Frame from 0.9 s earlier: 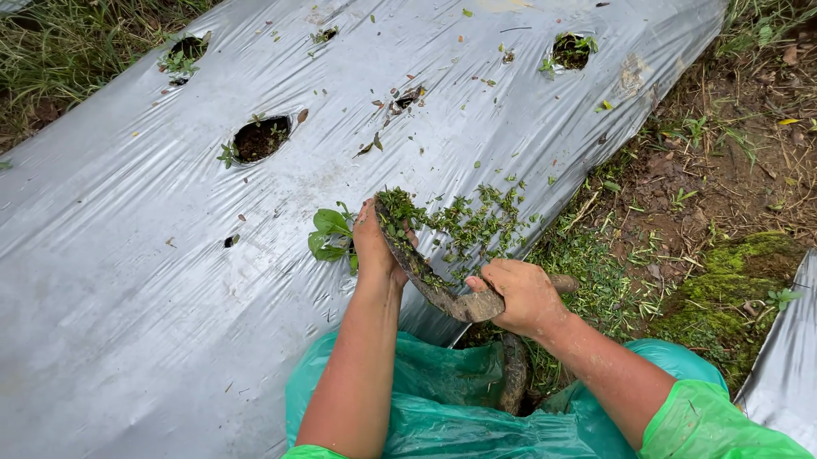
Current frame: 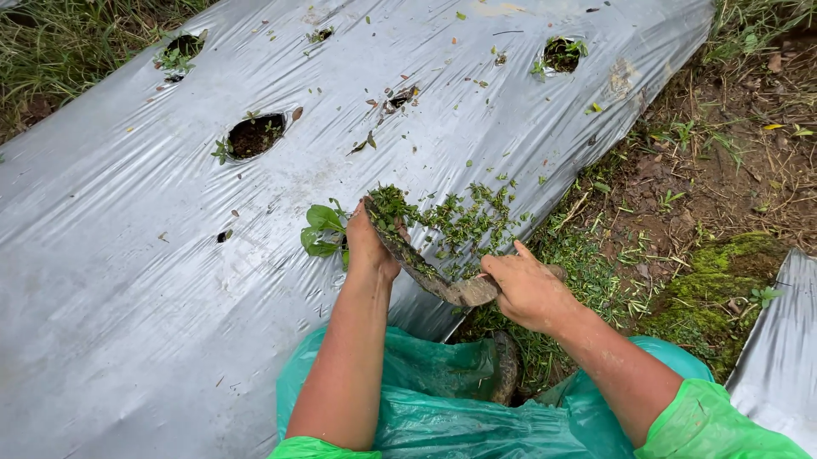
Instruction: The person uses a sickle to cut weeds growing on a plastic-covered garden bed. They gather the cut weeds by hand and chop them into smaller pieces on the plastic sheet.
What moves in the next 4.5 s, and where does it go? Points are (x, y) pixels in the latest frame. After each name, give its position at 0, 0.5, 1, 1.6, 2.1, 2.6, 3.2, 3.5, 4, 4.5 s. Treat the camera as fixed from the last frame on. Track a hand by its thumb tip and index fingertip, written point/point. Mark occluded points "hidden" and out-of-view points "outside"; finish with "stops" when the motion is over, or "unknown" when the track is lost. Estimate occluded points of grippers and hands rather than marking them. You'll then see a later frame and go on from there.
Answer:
curved sickle with wooden handle: (442, 291) (440, 303) (439, 307) (441, 301) (477, 249) (455, 300) (453, 297) (460, 256) (458, 300) (461, 305)
bunch of small-leaved green weeds: (392, 209) (390, 209) (394, 212) (399, 211) (401, 209) (405, 213) (410, 217) (423, 223) (408, 220) (409, 218)
left hand: (376, 194)/(376, 225) (373, 195)/(376, 225) (380, 200)/(388, 215) (365, 206)/(385, 200) (384, 200)/(398, 195) (386, 198)/(399, 225) (388, 210)/(404, 223) (391, 216)/(409, 223) (398, 203)/(405, 225) (392, 204)/(400, 223)
right hand: (506, 291)/(485, 275) (468, 279)/(501, 291) (471, 283)/(501, 294) (472, 273)/(496, 296) (494, 259)/(509, 288) (479, 271)/(500, 294) (478, 265)/(496, 292) (479, 268)/(498, 289) (481, 270)/(499, 294) (484, 278)/(505, 303)

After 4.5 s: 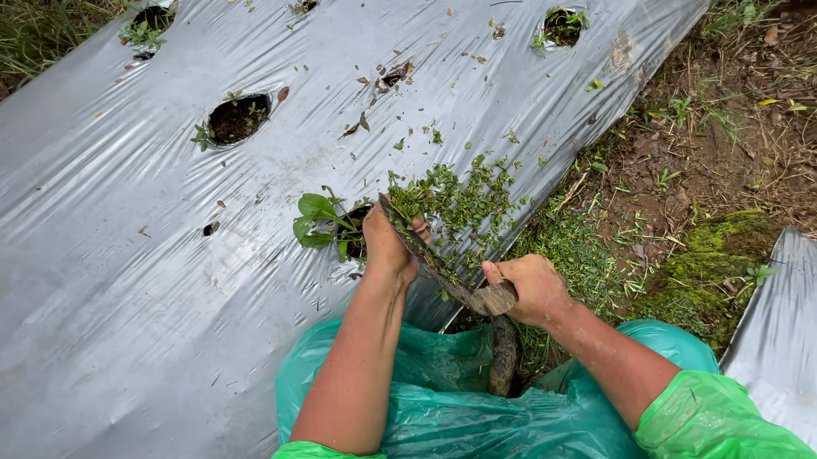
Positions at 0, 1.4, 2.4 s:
curved sickle with wooden handle: (462, 295) (516, 207) (535, 200)
bunch of small-leaved green weeds: (407, 207) (456, 215) (458, 212)
left hand: (388, 192)/(398, 213) (449, 223)/(452, 205) (448, 205)/(434, 194)
right hand: (486, 267)/(507, 291) (503, 234)/(492, 231) (514, 227)/(504, 225)

